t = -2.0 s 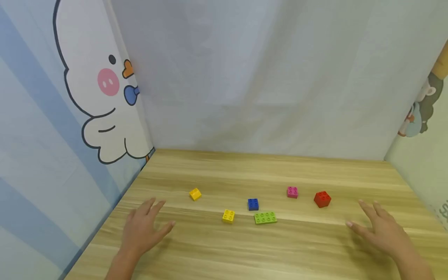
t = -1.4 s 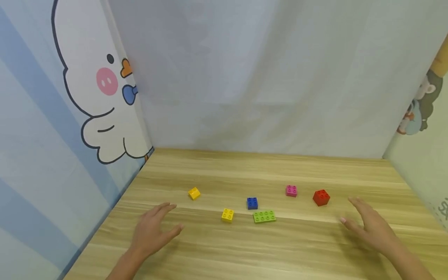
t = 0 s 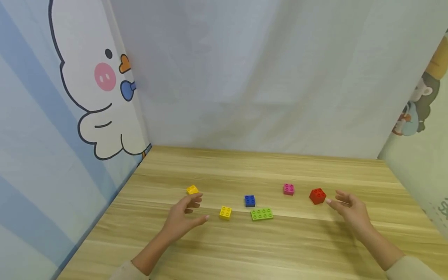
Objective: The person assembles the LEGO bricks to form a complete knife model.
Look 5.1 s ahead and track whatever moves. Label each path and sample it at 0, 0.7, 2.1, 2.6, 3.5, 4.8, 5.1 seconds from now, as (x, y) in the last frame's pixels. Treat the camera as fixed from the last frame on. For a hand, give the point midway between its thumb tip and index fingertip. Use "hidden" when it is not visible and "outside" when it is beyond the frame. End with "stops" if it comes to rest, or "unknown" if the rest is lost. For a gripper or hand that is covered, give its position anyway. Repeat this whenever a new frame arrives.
red LEGO brick: (318, 196) (318, 196) (317, 195) (318, 196) (317, 196) (311, 201) (306, 203)
lime green LEGO plate: (262, 214) (262, 214) (262, 214) (262, 214) (262, 214) (255, 209) (253, 206)
left hand: (205, 201) (218, 195) (248, 204) (251, 208) (251, 212) (245, 207) (243, 205)
right hand: (324, 191) (320, 185) (309, 190) (308, 195) (309, 195) (303, 199) (298, 199)

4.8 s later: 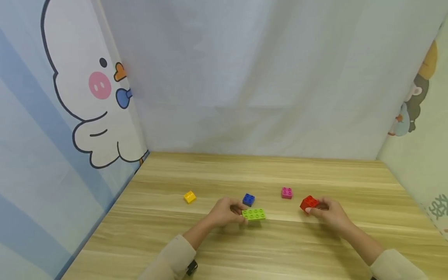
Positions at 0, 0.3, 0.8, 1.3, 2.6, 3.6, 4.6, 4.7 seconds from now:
red LEGO brick: (309, 205) (304, 206) (294, 208) (282, 210) (259, 216) (258, 218) stops
lime green LEGO plate: (253, 214) (251, 211) (248, 208) (247, 206) (253, 206) (256, 208) (258, 212) (258, 212)
left hand: (243, 212) (240, 210) (238, 206) (237, 204) (242, 203) (247, 204) (249, 208) (250, 208)
right hand: (301, 202) (296, 203) (287, 204) (276, 207) (255, 212) stops

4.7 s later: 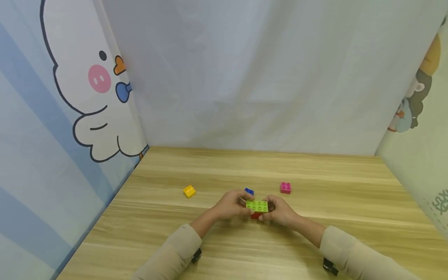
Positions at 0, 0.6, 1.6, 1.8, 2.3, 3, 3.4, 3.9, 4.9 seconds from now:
right hand: (256, 208) (255, 208) (255, 207) (254, 208) (254, 207) (257, 204) (262, 201) (266, 196) (280, 186)

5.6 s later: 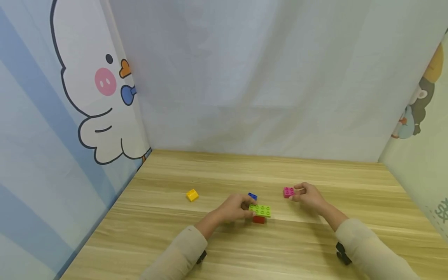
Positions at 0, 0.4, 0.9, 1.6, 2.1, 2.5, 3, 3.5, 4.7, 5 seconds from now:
pink LEGO brick: (289, 192) (288, 192) (289, 191) (288, 193) (289, 195) (287, 195) (281, 200) (275, 203) (263, 205) (262, 205)
right hand: (286, 190) (286, 190) (284, 187) (283, 189) (284, 191) (283, 193) (276, 197) (271, 202) (259, 203) (257, 203)

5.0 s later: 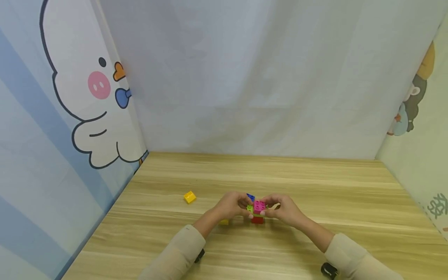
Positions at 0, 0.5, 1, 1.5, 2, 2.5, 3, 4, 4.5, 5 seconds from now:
left hand: (249, 207) (249, 207) (249, 207) (249, 207) (249, 207) (249, 207) (249, 208) (235, 211) (226, 213) (220, 212)

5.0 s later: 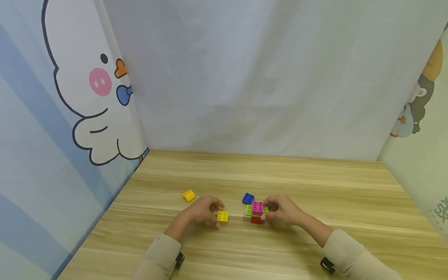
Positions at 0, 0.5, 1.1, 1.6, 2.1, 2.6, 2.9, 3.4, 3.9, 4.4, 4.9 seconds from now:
yellow square LEGO brick: (223, 217) (223, 216) (226, 212) (227, 210) (229, 208) (234, 207) (236, 205) (242, 205) (247, 204) (251, 205) (252, 205)
left hand: (220, 212) (219, 212) (222, 209) (224, 206) (228, 202) (233, 200) (236, 199) (240, 199) (244, 199) (249, 200) (249, 199)

